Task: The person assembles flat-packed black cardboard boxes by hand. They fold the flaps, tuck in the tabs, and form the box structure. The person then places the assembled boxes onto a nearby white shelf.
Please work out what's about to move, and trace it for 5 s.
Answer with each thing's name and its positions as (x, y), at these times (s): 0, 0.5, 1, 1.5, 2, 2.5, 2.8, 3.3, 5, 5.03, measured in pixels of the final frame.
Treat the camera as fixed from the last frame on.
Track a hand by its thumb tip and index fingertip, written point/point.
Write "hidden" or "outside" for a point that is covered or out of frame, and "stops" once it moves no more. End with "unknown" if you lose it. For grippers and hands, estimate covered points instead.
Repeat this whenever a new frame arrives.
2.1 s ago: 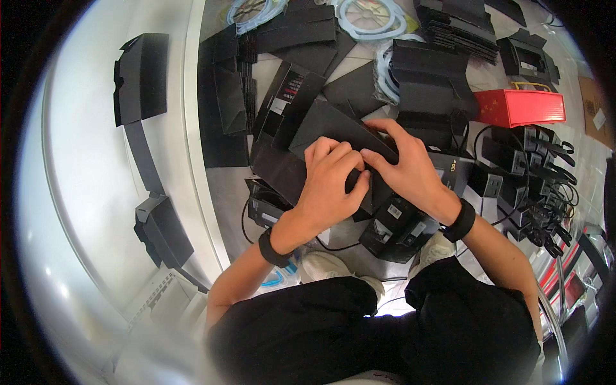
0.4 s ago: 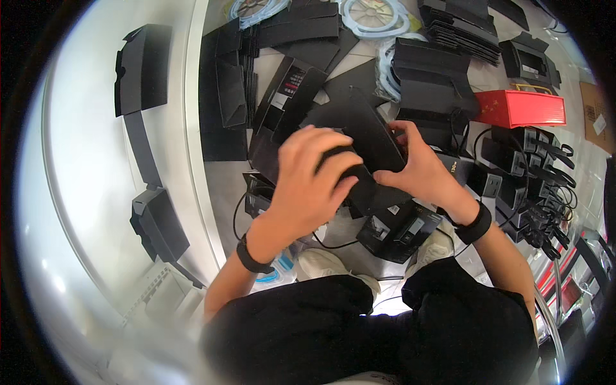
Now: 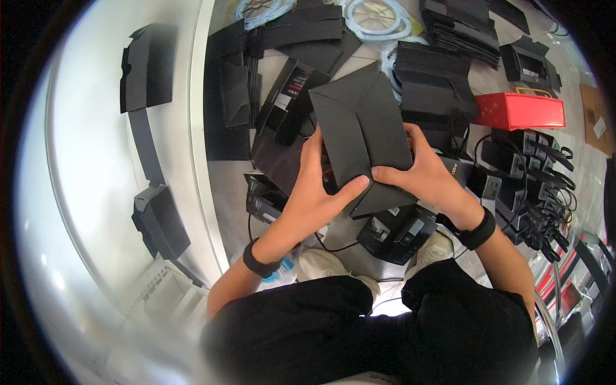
black cardboard box with white logo: (362, 140) (359, 137) (362, 117) (350, 149) (352, 163) (355, 180) (357, 189) (361, 197) (363, 170) (363, 169)
left hand: (364, 184)/(325, 128) (350, 184)/(328, 123) (283, 176)/(319, 128) (332, 182)/(278, 118) (350, 201)/(342, 125) (344, 169)/(335, 144) (309, 241)/(319, 236) (308, 243)/(325, 236) (313, 220)/(307, 214) (312, 217)/(306, 214)
right hand: (371, 175)/(392, 126) (400, 151)/(381, 122) (385, 188)/(382, 173) (382, 197)/(376, 177) (395, 186)/(389, 170) (413, 175)/(398, 160) (421, 176)/(413, 167) (388, 208)/(379, 194) (401, 132)/(398, 102) (402, 133)/(399, 103)

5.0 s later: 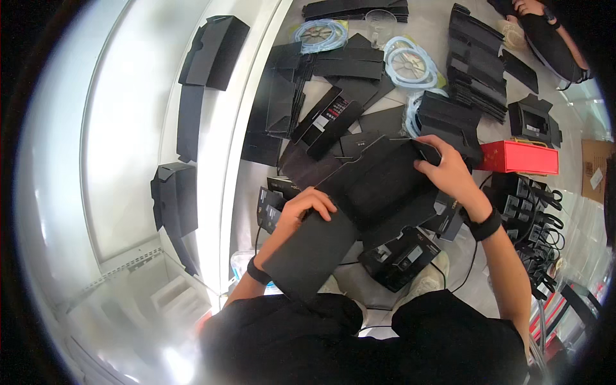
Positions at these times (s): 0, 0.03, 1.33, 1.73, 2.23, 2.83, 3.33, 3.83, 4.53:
black cardboard box with white logo: (380, 190) (381, 189) (355, 188) (362, 203) (356, 206) (355, 184) (364, 189) (293, 182) (332, 185)
left hand: (330, 224)/(325, 219) (328, 222)/(324, 218) (318, 216)/(322, 201) (325, 207)/(326, 193) (322, 210)/(321, 188) (318, 204)/(316, 186) (329, 205)/(330, 193) (277, 225)/(278, 205) (285, 222)/(273, 177)
right hand: (416, 165)/(417, 140) (417, 164)/(418, 140) (398, 215)/(410, 160) (397, 208)/(396, 164) (391, 211)/(388, 186) (417, 194)/(417, 164) (338, 235)/(333, 199) (354, 239)/(337, 207) (390, 209)/(373, 123)

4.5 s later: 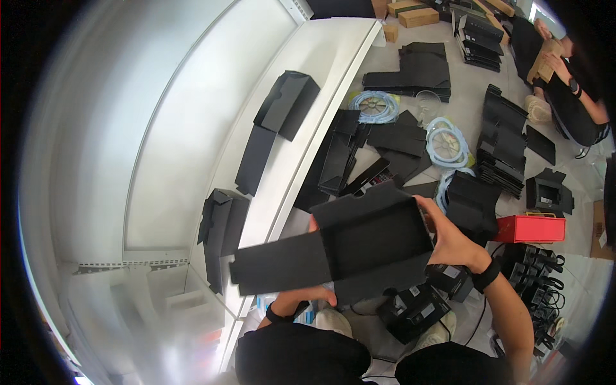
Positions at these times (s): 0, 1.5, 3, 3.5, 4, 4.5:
black cardboard box with white logo: (371, 243) (360, 230) (337, 242) (333, 253) (348, 261) (359, 260)
black cardboard box with white logo: (223, 221) (226, 222) (234, 207) stops
left hand: (329, 265)/(320, 227) (229, 275)/(199, 260) (314, 285)/(306, 226) (293, 259)/(288, 241) (265, 277)/(260, 251) (343, 278)/(349, 239)
right hand: (414, 268)/(412, 197) (397, 263)/(396, 198) (376, 277)/(375, 213) (375, 284)/(370, 226) (381, 286)/(376, 231) (379, 285)/(375, 234)

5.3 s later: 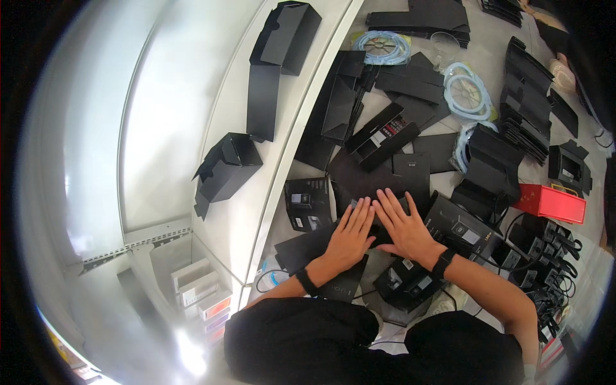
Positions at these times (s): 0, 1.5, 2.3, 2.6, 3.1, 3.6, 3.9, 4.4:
black cardboard box with white logo: (377, 223) (372, 216) (368, 218) (375, 215) (374, 217) (240, 228) (228, 224) (228, 224)
left hand: (372, 241)/(373, 210) (345, 222)/(333, 195) (351, 230)/(338, 194) (360, 236)/(349, 195) (352, 237)/(361, 199) (248, 258)/(218, 227) (221, 237)/(187, 211) (239, 186)/(219, 159)
right hand: (378, 249)/(376, 202) (390, 243)/(373, 204) (374, 234)/(350, 212) (413, 228)/(405, 181) (401, 240)/(385, 197) (382, 221)/(359, 182) (385, 209)/(362, 190) (259, 178)/(229, 153)

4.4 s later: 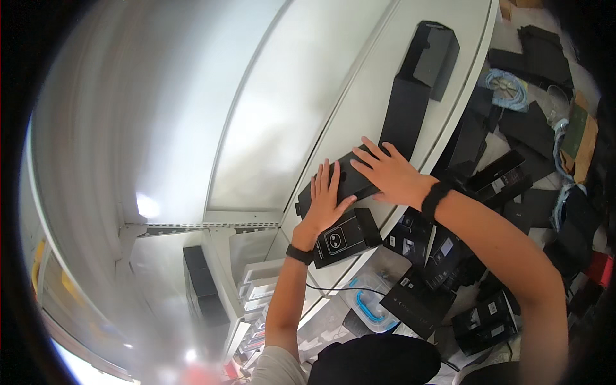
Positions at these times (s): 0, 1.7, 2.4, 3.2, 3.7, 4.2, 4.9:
black cardboard box with white logo: (346, 237) (350, 274) hidden hidden hidden hidden hidden
black cardboard box with white logo: (348, 176) (489, 229) (504, 285) (475, 273) (481, 274) (488, 275) (488, 275)
left hand: (351, 198)/(335, 164) (361, 274)/(342, 235) (458, 270)/(467, 243) (435, 298)/(435, 241) (456, 306)/(466, 256) (465, 294)/(494, 268) (468, 299)/(490, 266)
right hand: (376, 195)/(352, 162) (529, 263)/(523, 204) (514, 319)/(532, 280) (489, 298)/(479, 274) (481, 302)/(493, 267) (487, 299)/(516, 255) (486, 302)/(509, 262)

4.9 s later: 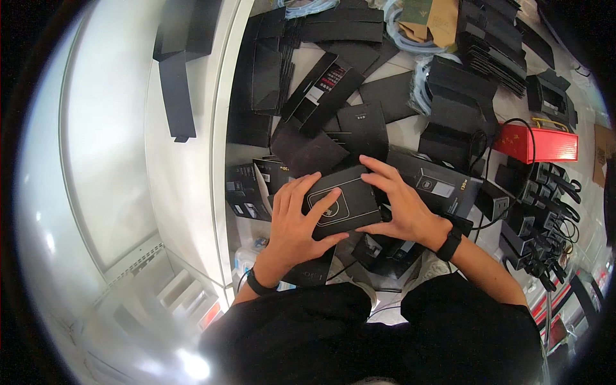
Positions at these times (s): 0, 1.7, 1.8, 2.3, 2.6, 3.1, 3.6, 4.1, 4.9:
black cardboard box with white logo: (342, 202) (320, 216) (316, 216) (320, 200) (316, 205) (265, 222) (161, 222) (153, 219) (139, 224)
left hand: (340, 234)/(339, 191) (284, 236)/(306, 214) (283, 234)/(304, 209) (282, 209)/(311, 192) (268, 232)/(301, 201) (223, 256)/(245, 216) (147, 258)/(156, 229) (145, 255)/(159, 240) (205, 41)/(171, 31)
right hand: (365, 228)/(360, 177) (341, 232)/(357, 161) (336, 232)/(352, 155) (337, 217)/(352, 145) (338, 226)/(350, 143) (278, 242)/(296, 150) (231, 182)/(255, 147) (267, 166)/(275, 133) (314, 154)/(311, 129)

